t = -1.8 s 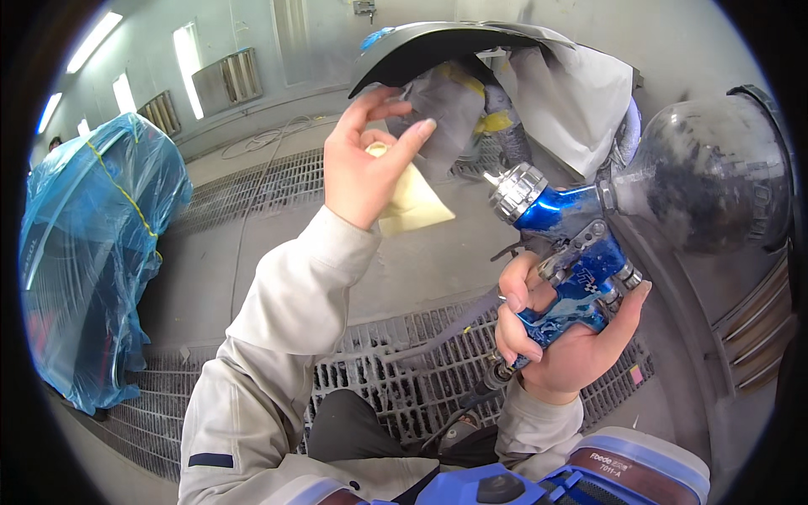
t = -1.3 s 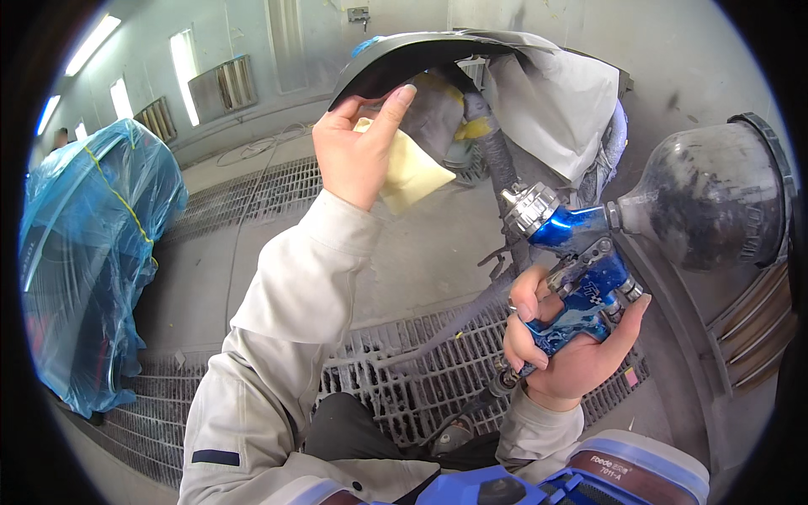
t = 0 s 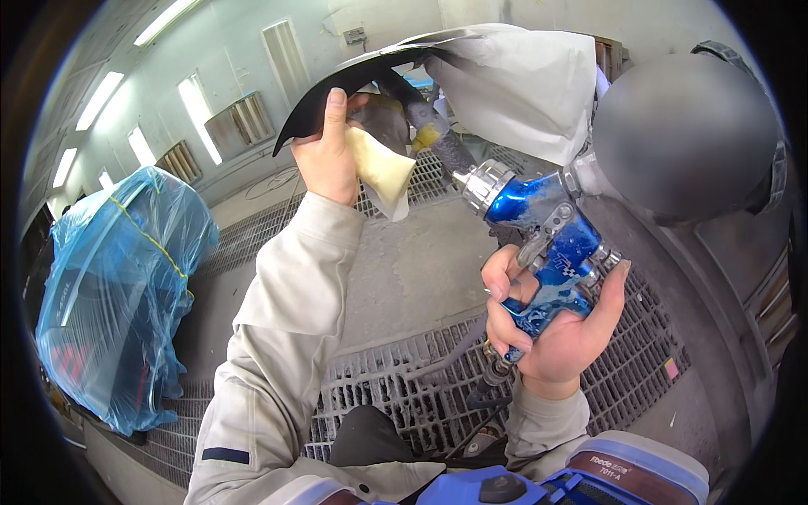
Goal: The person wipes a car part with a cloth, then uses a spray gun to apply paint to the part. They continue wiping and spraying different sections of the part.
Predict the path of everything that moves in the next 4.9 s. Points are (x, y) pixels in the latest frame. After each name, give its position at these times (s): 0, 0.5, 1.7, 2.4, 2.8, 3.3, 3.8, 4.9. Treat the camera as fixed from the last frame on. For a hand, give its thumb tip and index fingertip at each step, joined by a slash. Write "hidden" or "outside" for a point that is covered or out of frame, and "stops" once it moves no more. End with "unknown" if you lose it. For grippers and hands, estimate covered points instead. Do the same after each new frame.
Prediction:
blue spray gun with paint cup: (559, 206) (557, 205) (547, 200) (488, 189) (486, 185) (440, 190) (491, 190) (250, 402)
yellow wiping cloth: (381, 167) (382, 165) (358, 229) (334, 252) (333, 254) (328, 272) hidden hidden
black air hose: (480, 423) (480, 418) (474, 400) (471, 373) (466, 372) (463, 367) hidden hidden
left hand: (337, 91)/(347, 92) (352, 91)/(353, 94) (342, 150)/(326, 117) (304, 181)/(285, 145) (301, 178)/(282, 143) (315, 203)/(299, 166) (330, 439)/(318, 426) (331, 455)/(311, 434)
right hand: (629, 260)/(514, 218) (626, 260)/(515, 219) (613, 259)/(492, 265) (570, 229)/(455, 257) (568, 222)/(453, 249) (512, 213)/(407, 220) (561, 225)/(461, 248) (306, 394)/(285, 407)

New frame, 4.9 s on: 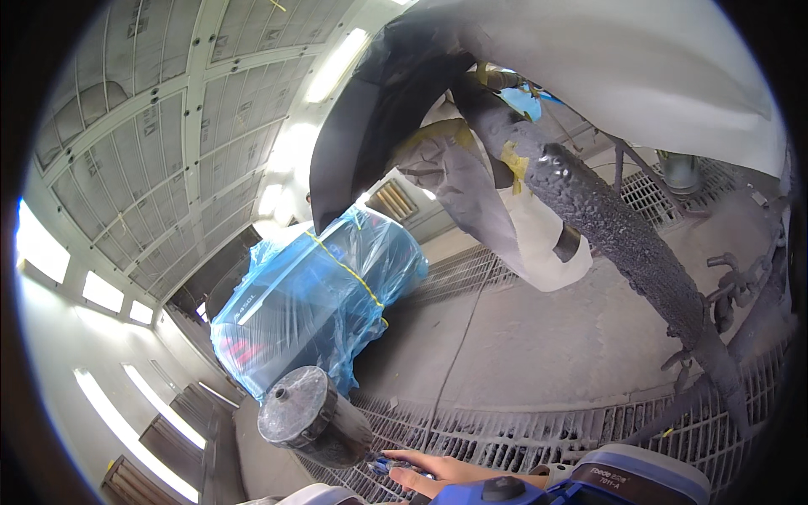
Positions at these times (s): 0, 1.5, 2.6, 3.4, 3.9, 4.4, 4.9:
blue spray gun with paint cup: (341, 442) (364, 435) (360, 446) outside hidden hidden (126, 143)
yellow wiping cloth: hidden hidden hidden hidden (313, 474) (353, 397) (453, 297)
black air hose: hidden hidden hidden (71, 353) (66, 245) (123, 202) (231, 206)
left hand: (446, 501)/(444, 476) outside/(465, 479) outside outside (343, 470)/(354, 460) (374, 382)/(370, 378) (470, 282)/(472, 284)
right hand: (386, 458)/(386, 456) (418, 468)/(414, 450) (373, 479)/(406, 434) unknown

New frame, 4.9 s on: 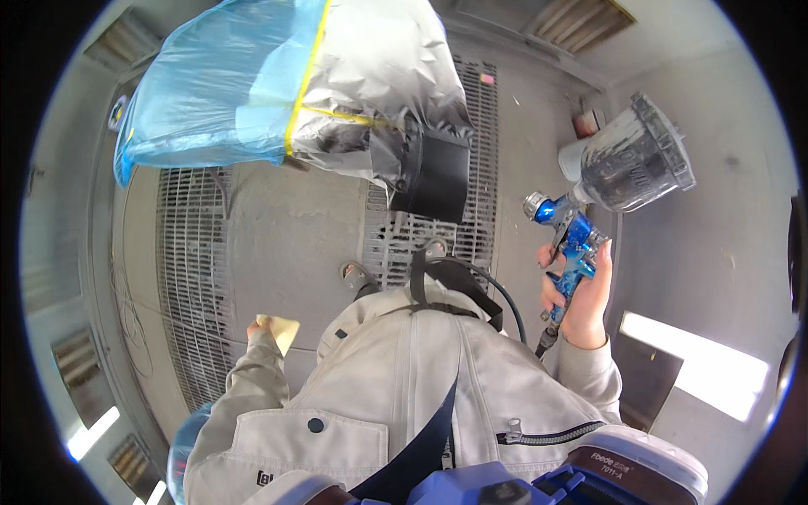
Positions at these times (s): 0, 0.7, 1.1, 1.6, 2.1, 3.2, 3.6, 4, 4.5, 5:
blue spray gun with paint cup: (576, 215) (564, 283) (539, 274) (546, 238) (561, 285) (638, 245) (589, 219) (565, 246) (580, 323) (527, 336)
yellow wiping cloth: (283, 332) (304, 272) (296, 234) (379, 318) (381, 351) (331, 311) (331, 330) (326, 323) (311, 322) (302, 324)
black air hose: (495, 285) (482, 325) (402, 289) (342, 224) hidden (439, 357) (426, 385) (414, 383) (402, 377) (392, 379)
left hand: (269, 314)/(267, 316) (311, 244)/(305, 254) (310, 242)/(312, 245) (385, 338)/(404, 348) (425, 368)/(438, 371) (345, 316)/(339, 309) (340, 334)/(336, 328) (334, 322)/(330, 318) (320, 320)/(316, 315) (311, 322)/(309, 317)
right hand: (611, 240)/(554, 247) (588, 312)/(537, 305) (564, 319)/(503, 290) (565, 313)/(493, 249) (574, 356)/(499, 315) (664, 271)/(605, 256) (636, 238)/(566, 240) (609, 269)/(542, 265) (604, 354)/(548, 332) (567, 371)/(497, 354)

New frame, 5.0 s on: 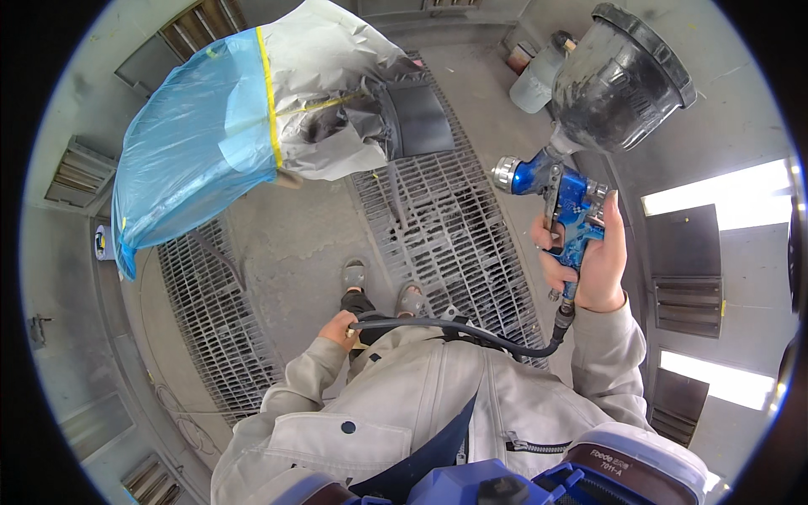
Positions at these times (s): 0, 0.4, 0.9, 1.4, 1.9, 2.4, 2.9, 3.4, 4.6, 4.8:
blue spray gun with paint cup: (562, 177) (599, 193) (593, 213) (535, 229) (560, 233) (589, 215) (575, 181) (570, 144) (474, 98) (479, 118)
yellow wiping cloth: (351, 333) (352, 343) (352, 349) (346, 354) (346, 341) (359, 297) hidden hidden (392, 265) (369, 239)
black air hose: (461, 328) (447, 317) (446, 325) (445, 330) (451, 323) (464, 309) (434, 276) (413, 268) (362, 264) (376, 249)
left hand: (359, 328)/(354, 324) (354, 332)/(348, 328) (352, 338)/(348, 334) (348, 343)/(344, 339) (355, 329)/(352, 322) (368, 300)/(368, 287) (354, 278)/(355, 269) (355, 271)/(363, 267) (436, 240)/(451, 239) (405, 209)/(419, 213)
right hand: (617, 189)/(547, 211) (629, 217)/(575, 220) (621, 241)/(566, 245) (570, 244)/(519, 254) (592, 251)/(541, 257) (618, 230)/(566, 234) (607, 201)/(553, 206) (604, 167)/(541, 177) (512, 109)/(450, 129) (516, 127)/(457, 146)

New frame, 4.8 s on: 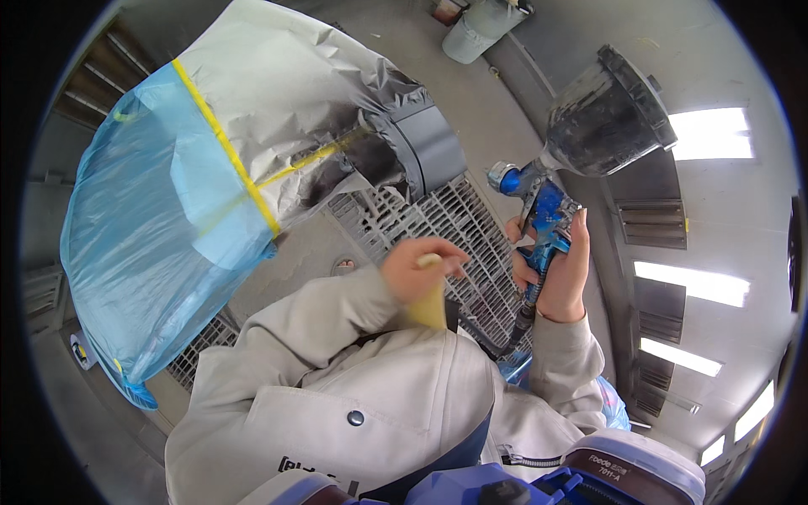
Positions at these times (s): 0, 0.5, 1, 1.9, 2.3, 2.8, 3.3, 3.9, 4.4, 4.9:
blue spray gun with paint cup: (543, 187) (526, 151) (512, 142) (526, 185) (524, 195) (517, 209) (501, 226) (515, 210) (519, 185) (505, 161)
yellow wiping cloth: (427, 300) (379, 263) (394, 266) (396, 266) (392, 270) (389, 262) (386, 260) (257, 227) (221, 250) (230, 247)
black air hose: (480, 338) (494, 246) (477, 205) (472, 236) (475, 254) (464, 275) (455, 283) (496, 273) (503, 267) hidden
left hand: (454, 263)/(465, 260) (387, 226)/(394, 222) (398, 230)/(405, 230) (402, 231)/(410, 227) (399, 233)/(407, 222) (398, 220)/(405, 208) (398, 221)/(404, 206) (251, 193)/(243, 202) (200, 210)/(195, 228) (207, 216)/(203, 225)
right hand: (585, 207)/(520, 214) (567, 161)/(509, 189) (560, 146)/(500, 173) (565, 184)/(503, 202) (563, 204)/(502, 223) (547, 227)/(495, 237) (525, 239)/(484, 243) (538, 231)/(501, 212) (548, 206)/(506, 191) (533, 181)/(485, 178)

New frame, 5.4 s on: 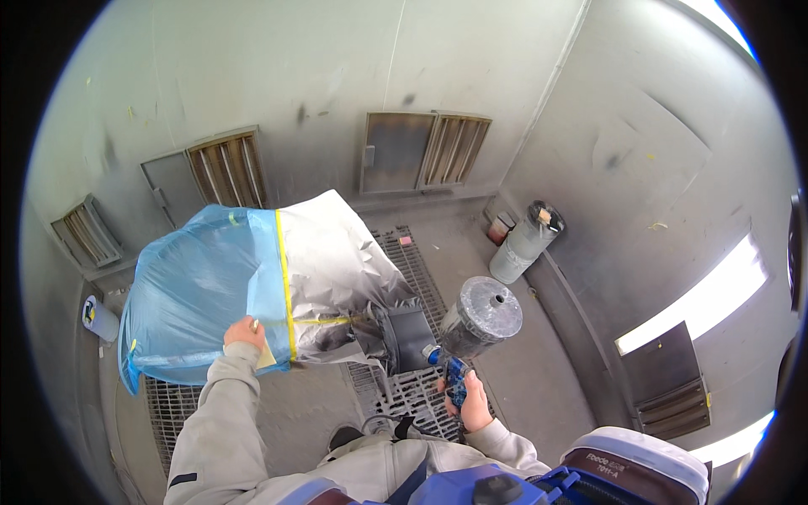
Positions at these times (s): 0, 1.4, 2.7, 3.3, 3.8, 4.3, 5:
blue spray gun with paint cup: (457, 353) (470, 369) (471, 374) (470, 376) (469, 370) (471, 367) (474, 364)
right hand: (471, 370)/(445, 364) (487, 381)/(463, 374) (486, 384)/(465, 376) (486, 386)/(463, 384) (481, 383)/(462, 376) (488, 377)/(462, 386) (490, 375)/(463, 385)

